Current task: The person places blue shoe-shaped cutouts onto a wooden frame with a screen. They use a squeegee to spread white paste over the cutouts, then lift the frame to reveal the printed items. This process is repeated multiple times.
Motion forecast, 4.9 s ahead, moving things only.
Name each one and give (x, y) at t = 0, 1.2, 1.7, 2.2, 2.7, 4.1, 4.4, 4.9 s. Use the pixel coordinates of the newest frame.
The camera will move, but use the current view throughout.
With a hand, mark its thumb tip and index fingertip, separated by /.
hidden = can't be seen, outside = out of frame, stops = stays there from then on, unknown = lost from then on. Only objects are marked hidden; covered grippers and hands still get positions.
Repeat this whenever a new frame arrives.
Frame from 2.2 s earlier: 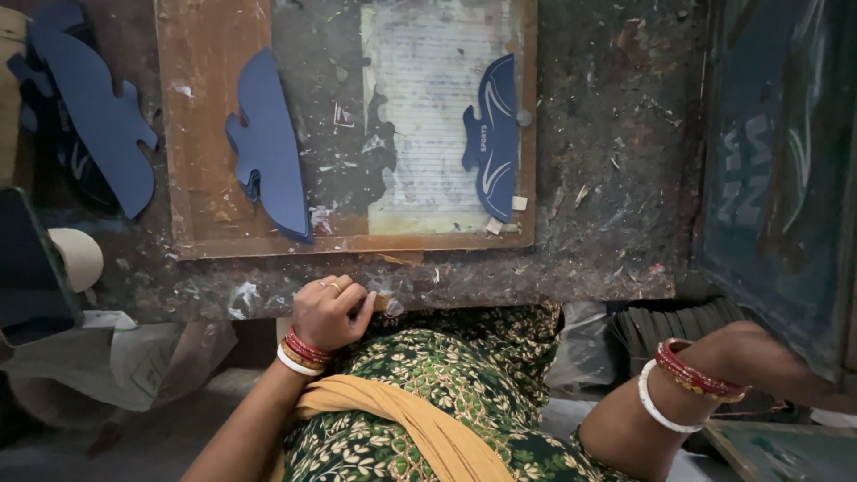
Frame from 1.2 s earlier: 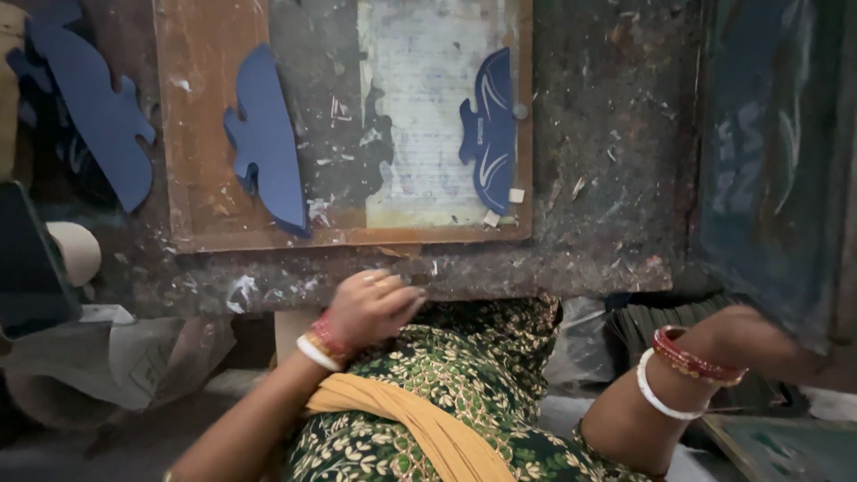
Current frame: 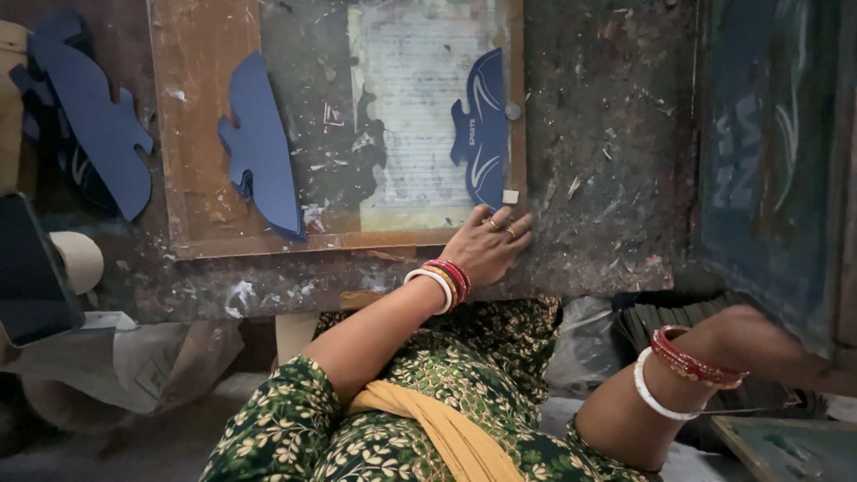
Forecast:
wooden screen printing frame: (779, 167) hidden hidden (809, 129) (810, 155) (787, 151) (786, 154) (799, 157)
blue shoe-shaped cutout: (483, 131) outside hidden hidden hidden hidden hidden hidden
blue shoe-shaped cutout: (262, 147) (262, 147) (278, 129) (408, 129) (484, 110) (482, 143) stops
left hand: (511, 258)/(529, 231) (268, 40)/(252, 27) (315, 215)/(317, 195) (423, 216)/(428, 204) (487, 208)/(499, 193) (387, 260)/(388, 242) (375, 263)/(380, 247) (375, 258)/(380, 243)

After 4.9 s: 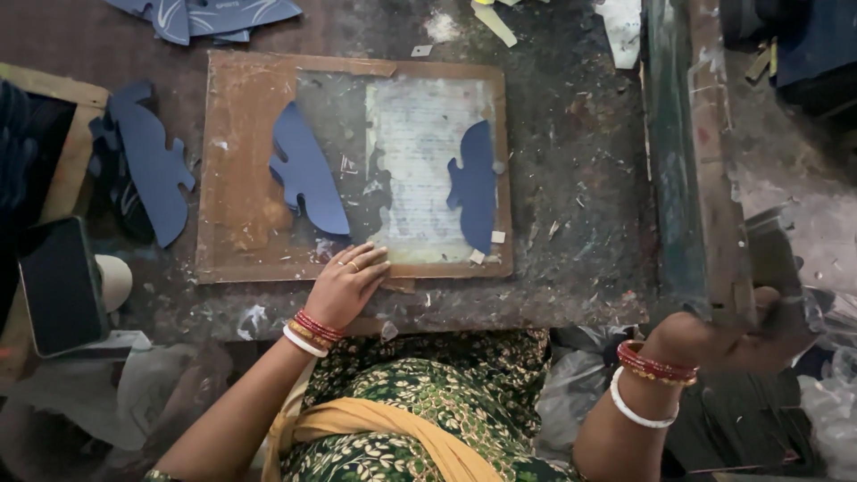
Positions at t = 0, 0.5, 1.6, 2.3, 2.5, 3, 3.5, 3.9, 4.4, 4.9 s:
wooden screen printing frame: (696, 167) (699, 167) (581, 140) (545, 149) (548, 138) (539, 134) (655, 146) (698, 193) (711, 203) (703, 190)
small squeegee: (774, 257) (775, 249) (579, 261) (478, 147) (475, 118) (474, 269) (713, 233) hidden hidden hidden
left hand: (381, 279)/(386, 266) (442, 276)/(446, 263) (478, 281)/(491, 285) (444, 300)/(412, 293) (443, 303)/(414, 294) (445, 300)/(414, 294) (467, 348)/(475, 334) (359, 312)/(351, 311) (340, 311)/(329, 289) (337, 310)/(327, 287)
right hand: (761, 300)/(779, 292) (762, 294)/(792, 294) (581, 263)/(598, 253) (482, 157)/(480, 146) (480, 130)/(468, 113) (490, 283)/(467, 263) (705, 276)/(702, 267) (722, 322)/(777, 324) (748, 337)/(789, 337) (737, 330)/(779, 311)

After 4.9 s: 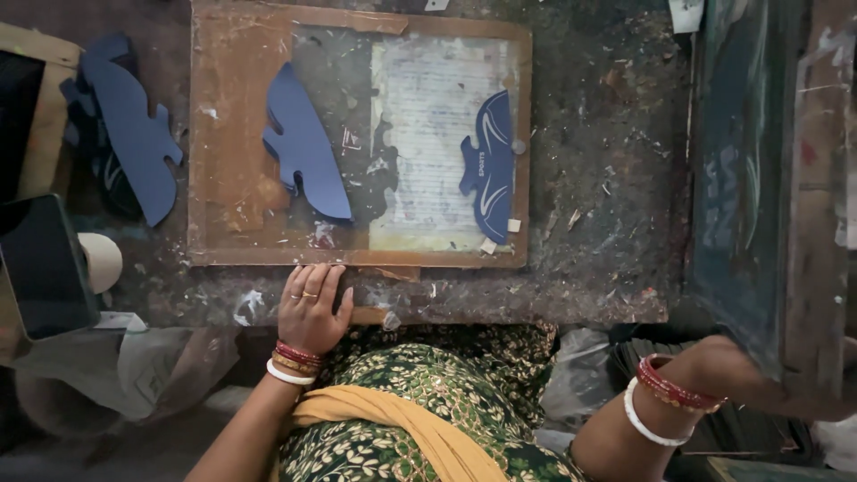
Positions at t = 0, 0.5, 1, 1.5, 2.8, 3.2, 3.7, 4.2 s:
wooden screen printing frame: (774, 187) (761, 172) (791, 147) (765, 114) (780, 160) (666, 135) (583, 128) (589, 131)
small squeegee: hidden (851, 272) hidden hidden (853, 268) (666, 280) (623, 222) (511, 107)
blue shoe-shaped cutout: (491, 166) (491, 166) outside hidden hidden hidden hidden hidden
blue shoe-shaped cutout: (305, 145) (305, 145) (305, 145) (305, 136) (506, 136) (504, 150) stops
left hand: (349, 288)/(339, 265) (421, 211)/(413, 194) (350, 67)/(331, 49) (344, 191)/(347, 183) (501, 228)/(510, 215) (512, 280)/(524, 271) (458, 279)/(435, 269) (466, 287)/(433, 273)
right hand: (788, 349)/(842, 334) (804, 323)/(841, 321) (821, 339)/outside (814, 319)/(849, 308) (839, 310)/outside (649, 277)/(664, 263) (626, 230)/(627, 211) (521, 119)/(512, 99)

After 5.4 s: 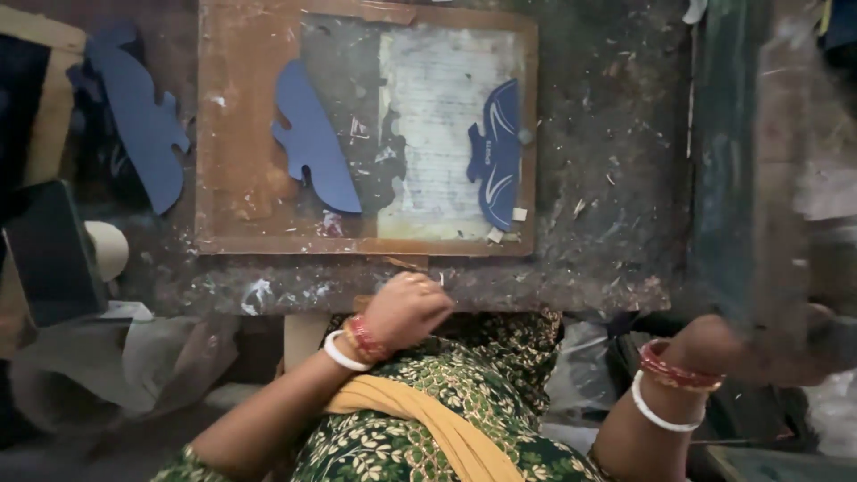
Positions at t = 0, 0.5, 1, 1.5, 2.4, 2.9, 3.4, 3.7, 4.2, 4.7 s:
wooden screen printing frame: (753, 167) (776, 199) (785, 190) (787, 184) (774, 167) (778, 129) (786, 153) (791, 170) (781, 190) (784, 186)
blue shoe-shaped cutout: (313, 138) (313, 138) (313, 138) (313, 138) (313, 138) (313, 138) (319, 148) (402, 172) (508, 97) (508, 142)
left hand: (450, 317)/(448, 311) (466, 310)/(473, 290) (513, 314)/(526, 266) (514, 312)/(526, 266) (473, 131)/(463, 126) (365, 182)/(345, 148) (348, 207)/(350, 193) (424, 234)/(431, 222) (499, 182)/(515, 171) (498, 230)/(511, 221)
right hand: (787, 318)/(822, 322) (823, 349)/outside (813, 344)/(851, 315) (819, 342)/(839, 297) (815, 339)/(855, 320) (814, 335)/(854, 323) unknown

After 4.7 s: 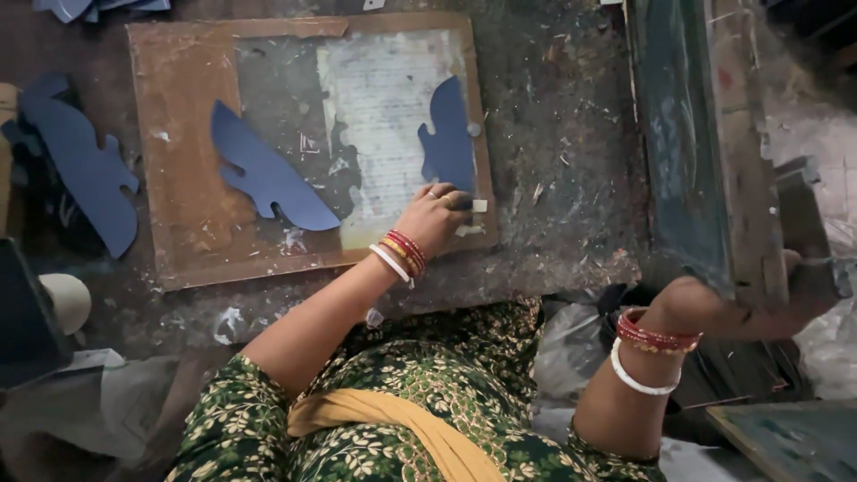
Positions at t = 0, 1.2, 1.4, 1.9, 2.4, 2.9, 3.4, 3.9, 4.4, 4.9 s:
wooden screen printing frame: (707, 147) (532, 121) (532, 122) (521, 116) (602, 139) (699, 163) (708, 180) (696, 178) (697, 184) (699, 185)
small squeegee: (803, 217) (453, 113) (450, 86) (469, 252) (668, 259) hidden hidden hidden hidden hidden
blue shoe-shaped cutout: (450, 141) hidden hidden hidden (433, 153) stops
left hand: (459, 228)/(470, 217) (432, 286)/(401, 281) (431, 289)/(401, 282) (426, 286)/(397, 282) (453, 350)/(464, 329) (312, 311)/(305, 304) (314, 313)/(305, 295) (328, 313)/(318, 292) stops
right hand: (754, 265)/(798, 251) (458, 123)/(458, 114) (461, 101)/(448, 82) (489, 261)/(467, 245) (612, 249)/(622, 236) (729, 295)/(775, 306) (740, 326)/(768, 335) (743, 313)/(778, 326) (736, 324)/(759, 320) (743, 317)/(784, 328)

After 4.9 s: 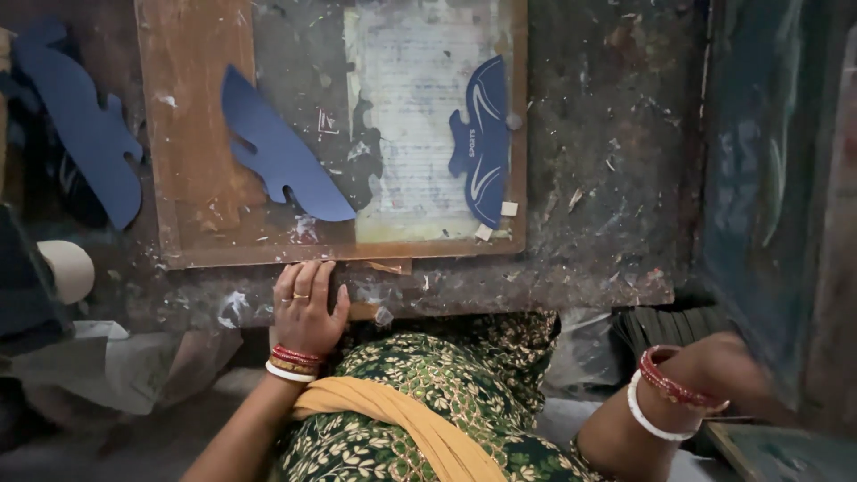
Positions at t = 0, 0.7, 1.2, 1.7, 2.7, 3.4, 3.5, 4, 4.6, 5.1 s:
wooden screen printing frame: (783, 194) (809, 181) (807, 176) (804, 174) (800, 172) (800, 172) (801, 171) (820, 165) (840, 134) (807, 88)
blue shoe-shaped cutout: (483, 141) (483, 141) (483, 141) (483, 141) (483, 141) (483, 141) (483, 141) (483, 141) (481, 123) outside
blue shoe-shaped cutout: (279, 147) (279, 147) (279, 147) (279, 147) (279, 147) (279, 147) (279, 147) (279, 147) (279, 147) (261, 156)
left hand: (344, 286)/(330, 262) (507, 257)/(524, 242) (510, 254)/(525, 240) (510, 255)/(524, 241) (510, 256)/(526, 238) (510, 260)/(526, 239) (510, 259)/(525, 239) (509, 255)/(529, 233) (439, 85)/(437, 74) (346, 202)/(329, 169)
right hand: (804, 351)/(853, 372) (813, 336)/outside (811, 323)/outside (797, 321)/(855, 327) (796, 327)/outside (804, 338)/outside (810, 347)/outside (815, 367)/outside (855, 335)/outside (855, 314)/outside

